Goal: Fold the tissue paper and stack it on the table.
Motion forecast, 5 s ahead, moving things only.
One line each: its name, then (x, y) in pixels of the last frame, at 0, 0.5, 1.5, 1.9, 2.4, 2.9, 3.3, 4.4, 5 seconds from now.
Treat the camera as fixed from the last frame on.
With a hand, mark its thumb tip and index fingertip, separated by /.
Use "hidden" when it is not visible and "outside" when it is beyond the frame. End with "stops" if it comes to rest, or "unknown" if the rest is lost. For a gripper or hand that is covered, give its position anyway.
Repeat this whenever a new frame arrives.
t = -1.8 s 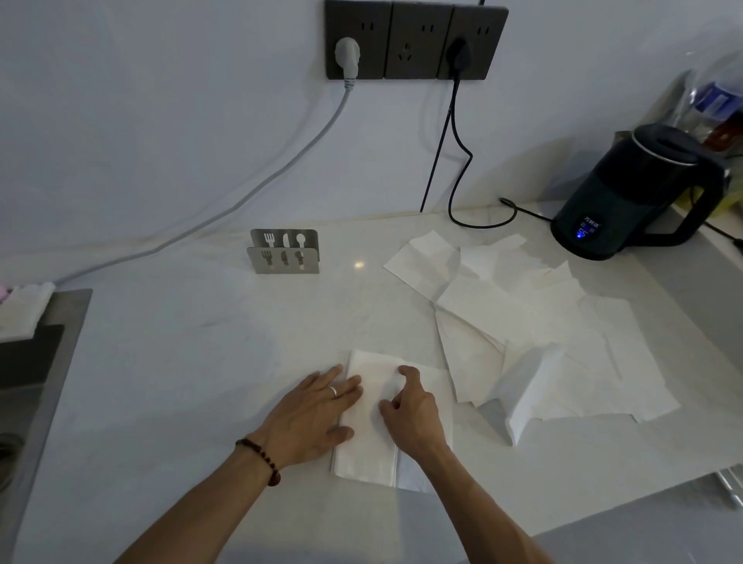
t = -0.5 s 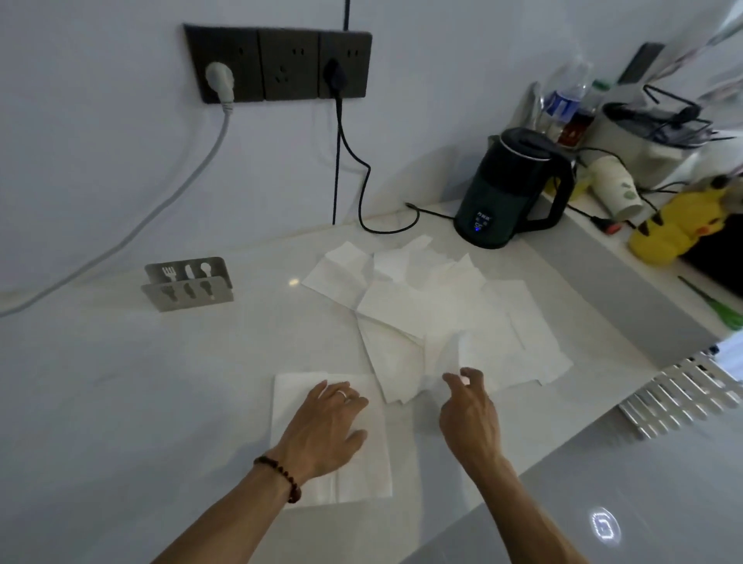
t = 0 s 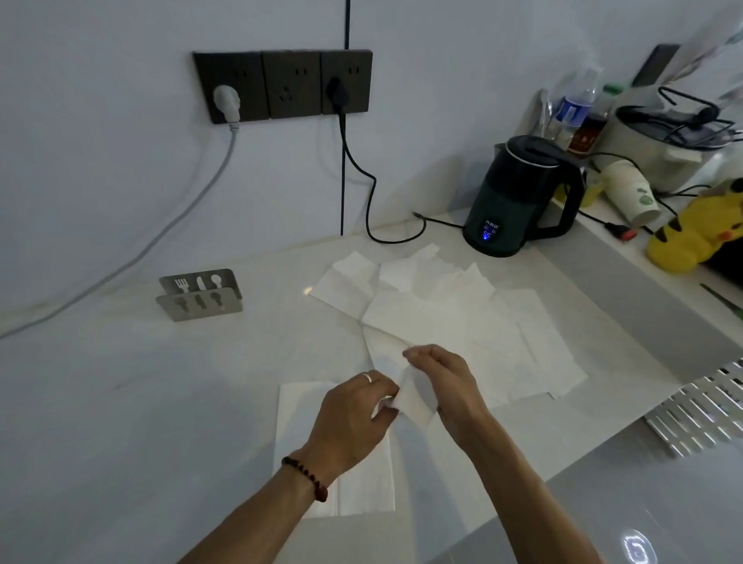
white tissue sheet: (362, 474) (362, 474) (362, 474) (362, 474) (362, 474) (362, 474) (362, 474) (341, 442) (303, 450)
white tissue sheet: (409, 390) (349, 398) (325, 413) (289, 423) (267, 456) (269, 457) (271, 455) (254, 431) (254, 431)
left hand: (399, 397)/(398, 390) (337, 379)/(357, 386) (294, 384)/(294, 394) (256, 404)/(260, 415) (227, 445)/(224, 456) (227, 447)/(227, 457) (228, 452)/(225, 462) (328, 483)/(322, 425) (285, 432)/(278, 442)
right hand: (412, 352)/(403, 354) (346, 394)/(348, 373) (359, 385)/(350, 396) (334, 407)/(330, 410) (323, 437)/(327, 450) (326, 438)/(334, 455) (327, 436)/(333, 452) (350, 436)/(349, 428) (326, 439)/(327, 407)

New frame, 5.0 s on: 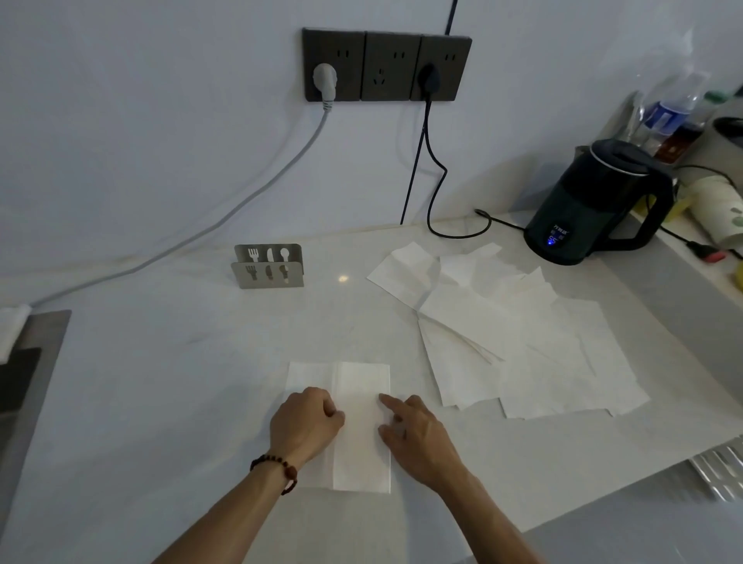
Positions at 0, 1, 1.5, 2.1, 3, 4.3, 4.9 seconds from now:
white tissue sheet: (467, 316) (467, 316) (468, 296) (472, 348) (425, 383) (400, 422) (404, 431)
left hand: (342, 407)/(334, 415) (435, 370)/(434, 346) (442, 369)/(437, 348) (442, 333)/(444, 328) (402, 359)/(409, 349) (349, 408)/(343, 424) (350, 415)/(342, 428)
right hand: (382, 420)/(382, 389) (473, 364)/(476, 348) (466, 320)/(468, 325) (478, 328)/(472, 335) (416, 357)/(408, 362) (433, 410)/(448, 427) (437, 420)/(453, 435)

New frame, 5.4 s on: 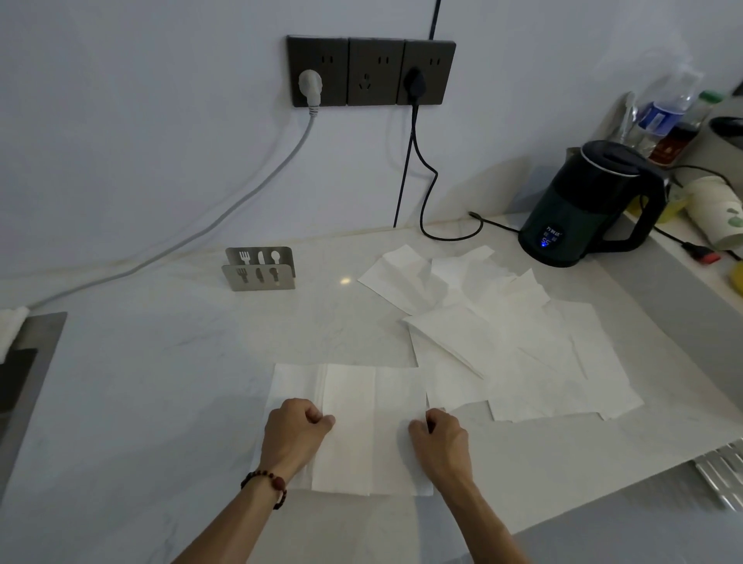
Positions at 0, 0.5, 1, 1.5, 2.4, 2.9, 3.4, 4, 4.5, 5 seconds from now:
white tissue sheet: (296, 386) (294, 425) (298, 422) (336, 424) (345, 391) stops
white tissue sheet: (373, 429) (409, 398) stops
white tissue sheet: (453, 335) (453, 335) (453, 335) (453, 335) (453, 335) (453, 325) (447, 352) (417, 361) (407, 371) (409, 388)
left hand: (331, 416)/(323, 427) (284, 404)/(265, 404) (292, 401)/(282, 411) (318, 416)/(322, 387) (348, 423)/(347, 376) (421, 375)/(420, 346) (420, 344)/(430, 346) (404, 355)/(415, 357) (401, 370)/(400, 361) (397, 370)/(400, 359)
right hand: (419, 423)/(424, 437) (325, 455)/(331, 410) (323, 448)/(329, 388) (358, 461)/(359, 410) (368, 419)/(371, 391) (475, 337)/(493, 308) (465, 348)/(456, 327) (420, 371)/(407, 368) (406, 382)/(395, 379) (404, 373)/(403, 370)

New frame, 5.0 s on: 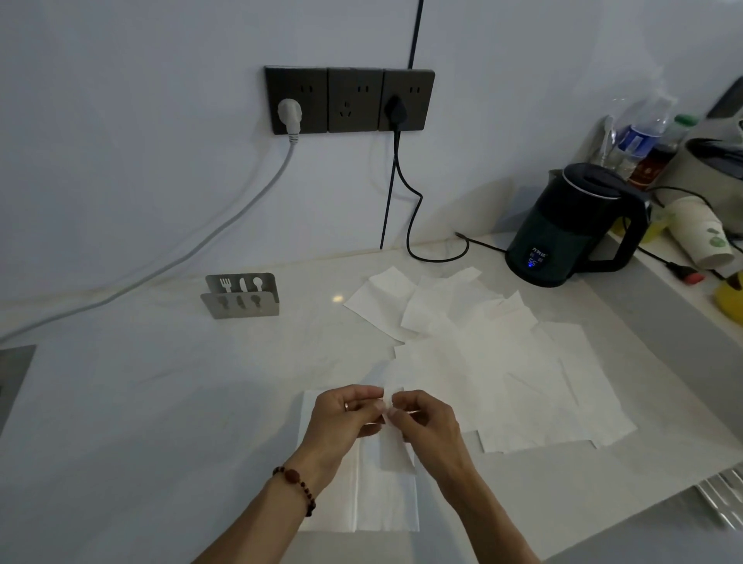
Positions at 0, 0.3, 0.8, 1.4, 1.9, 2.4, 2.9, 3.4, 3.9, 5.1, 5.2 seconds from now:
white tissue sheet: (388, 494) (388, 494) (388, 494) (388, 494) (388, 494) (388, 494) (371, 454) (327, 454) (336, 454) stops
white tissue sheet: (392, 424) (383, 426) (336, 420) (294, 460) (293, 461) (271, 420) stops
white tissue sheet: (441, 374) (441, 374) (441, 374) (441, 374) (441, 374) (441, 374) (441, 374) (441, 374) (441, 374) (438, 383) (429, 392)
left hand: (381, 403)/(384, 392) (361, 408)/(370, 398) (307, 404)/(314, 411) (259, 440)/(250, 463) (264, 440)/(260, 459) (326, 494)/(335, 454) (336, 488)/(330, 456) (326, 444)/(302, 386) (317, 457)/(314, 414) (411, 384)/(417, 385) (402, 376)/(404, 379)
right hand: (388, 408)/(387, 404) (388, 405)/(380, 419) (379, 412)/(382, 424) (347, 456)/(351, 472) (352, 460)/(356, 477) (368, 445)/(377, 449) (398, 466)/(397, 467) (336, 443)/(335, 452) (347, 457)/(345, 426) (471, 398)/(474, 378) (464, 383)/(478, 356)

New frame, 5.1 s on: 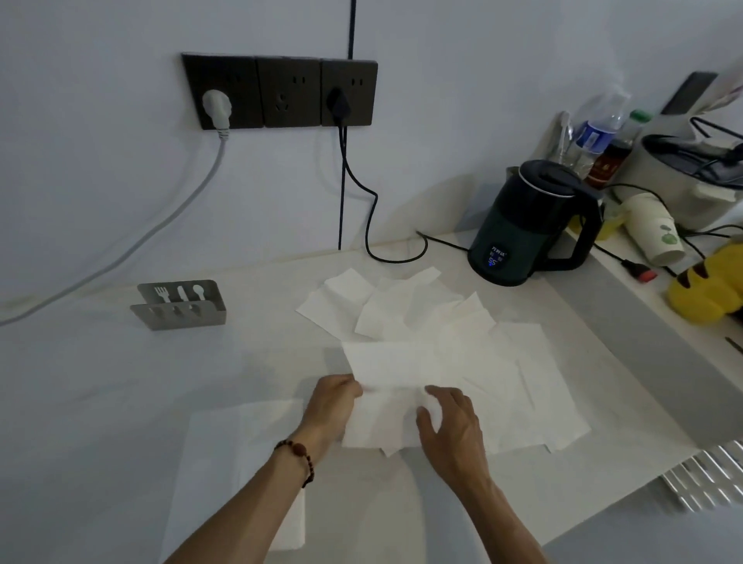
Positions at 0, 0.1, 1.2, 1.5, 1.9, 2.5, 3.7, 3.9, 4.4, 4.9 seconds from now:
white tissue sheet: (211, 465) (211, 465) (211, 465) (211, 465) (211, 465) (211, 465) (246, 482) (261, 469) stops
white tissue sheet: (389, 393) (374, 405) (285, 478) (284, 478) (282, 477) (288, 478) (309, 436) stops
left hand: (359, 397)/(364, 398) (347, 389)/(347, 393) (249, 459)/(229, 480) (251, 459)/(248, 473) (249, 459)/(242, 473) (251, 455)/(240, 469) (210, 436)/(216, 440) (238, 470)/(245, 439) (245, 503)/(260, 435) (256, 508)/(256, 426)
right hand: (422, 408)/(427, 386) (413, 394)/(430, 363) (319, 462)/(341, 470) (320, 453)/(342, 461) (319, 451)/(342, 456) (327, 444)/(350, 426) (290, 452)/(288, 420) (278, 456)/(282, 420) (289, 450)/(278, 439) (278, 451)/(271, 431)

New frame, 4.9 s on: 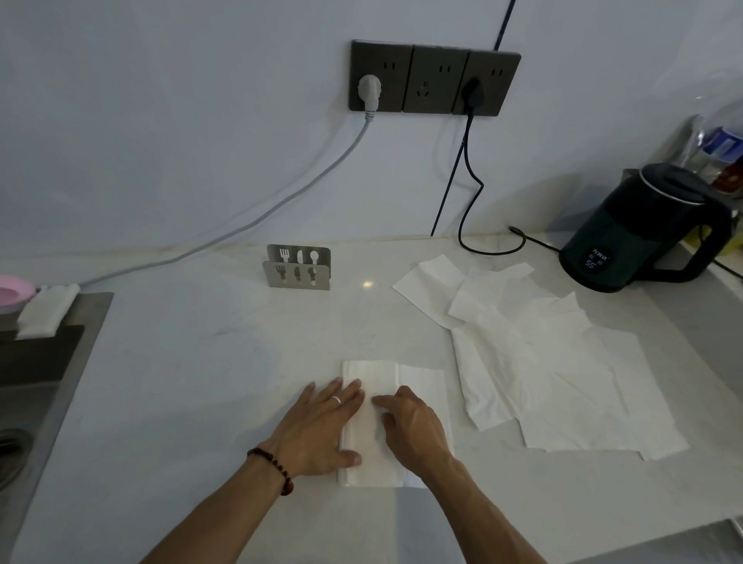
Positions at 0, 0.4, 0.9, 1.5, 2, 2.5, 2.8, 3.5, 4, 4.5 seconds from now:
white tissue sheet: (424, 393) (424, 393) (424, 393) (424, 393) (424, 393) (424, 393) (424, 393) (424, 393) (424, 393) (417, 426)
wrinkled white tissue sheet: (484, 376) (484, 376) (493, 365) (485, 384) (411, 391) (359, 407) (354, 419) (347, 420) stops
left hand: (362, 451)/(362, 382) (368, 441)/(356, 371) (455, 403)/(454, 390) (465, 384)/(467, 364) (404, 397)/(401, 366) (331, 380)/(331, 376) (317, 387)/(310, 399) (311, 389)/(305, 398) (375, 452)/(379, 421) (386, 452)/(377, 418)
right hand: (382, 406)/(373, 389) (401, 420)/(409, 389) (498, 413)/(494, 412) (504, 413)/(510, 384) (433, 377)/(436, 386) (406, 405)/(416, 417) (402, 409)/(397, 418) (394, 414)/(396, 425) (424, 421)/(455, 401) (420, 416)/(416, 416)

